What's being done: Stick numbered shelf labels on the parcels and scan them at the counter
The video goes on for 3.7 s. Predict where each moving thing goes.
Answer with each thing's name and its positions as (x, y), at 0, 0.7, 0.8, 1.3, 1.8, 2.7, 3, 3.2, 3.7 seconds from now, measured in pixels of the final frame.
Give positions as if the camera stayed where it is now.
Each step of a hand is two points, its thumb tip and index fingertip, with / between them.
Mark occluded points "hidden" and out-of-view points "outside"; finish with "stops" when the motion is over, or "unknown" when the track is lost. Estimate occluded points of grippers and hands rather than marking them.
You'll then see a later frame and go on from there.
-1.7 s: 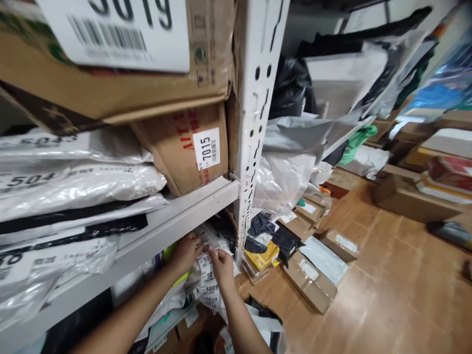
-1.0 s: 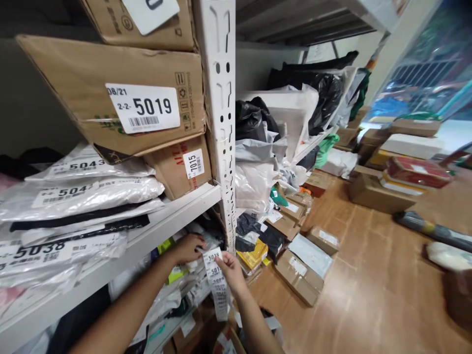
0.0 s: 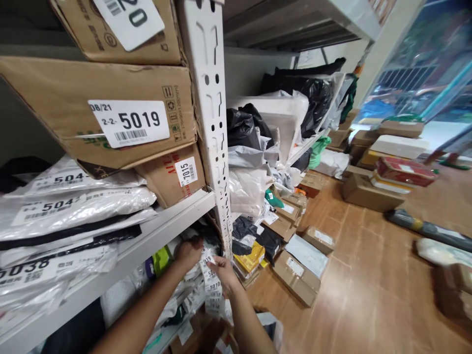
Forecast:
strip of numbered labels: (212, 285) (218, 283) (218, 285) (224, 287) (210, 275) (213, 275) (238, 304) (250, 320) (258, 339)
left hand: (199, 246)/(199, 243) (201, 246)/(197, 239) (201, 246)/(197, 239) (201, 244)/(194, 236) (191, 239)/(202, 243) (200, 244)/(200, 247) (195, 244)/(200, 235) (189, 257)/(203, 248) (215, 291)/(223, 273)
right hand: (206, 258)/(209, 267) (214, 264)/(215, 269) (213, 268)/(212, 268) (222, 268)/(231, 279) (208, 247)/(205, 251) (210, 259)/(215, 268) (236, 288)/(239, 298) (249, 304)/(249, 312) (259, 323)/(257, 329)

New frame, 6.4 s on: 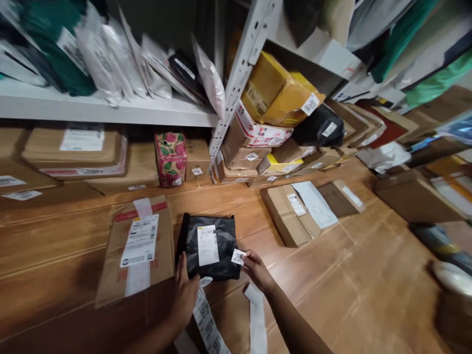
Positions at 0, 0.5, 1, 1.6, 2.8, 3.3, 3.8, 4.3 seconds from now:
strip of numbered labels: (208, 323) (202, 320) (207, 326) (175, 348) (156, 349) (114, 322) hidden hidden
cardboard box with red and white tape: (138, 251) (138, 251) (138, 251) (138, 251) (138, 251) (141, 247) (128, 248) outside
left hand: (192, 279)/(198, 283) (195, 277)/(199, 284) (200, 279)/(206, 270) (167, 314)/(158, 347) (139, 330)/(151, 313) (111, 316)/(118, 311) unknown
right hand: (239, 254)/(243, 259) (237, 234)/(243, 234) (233, 229)/(235, 228) (167, 310)/(167, 309) (156, 282)/(170, 285) (176, 240)/(163, 248) (138, 244)/(137, 245) outside

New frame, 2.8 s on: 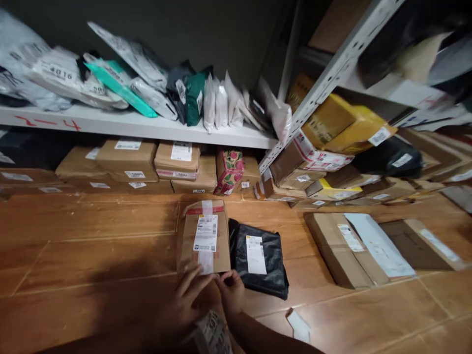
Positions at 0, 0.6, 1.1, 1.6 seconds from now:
strip of numbered labels: (214, 332) (187, 293) hidden hidden
cardboard box with red and white tape: (204, 238) (206, 239) (193, 238) (49, 226)
left hand: (200, 310)/(209, 299) (187, 286)/(187, 286) unknown
right hand: (216, 272)/(223, 280) (235, 240)/(219, 245) (203, 235)/(198, 237) (82, 220)/(93, 201)

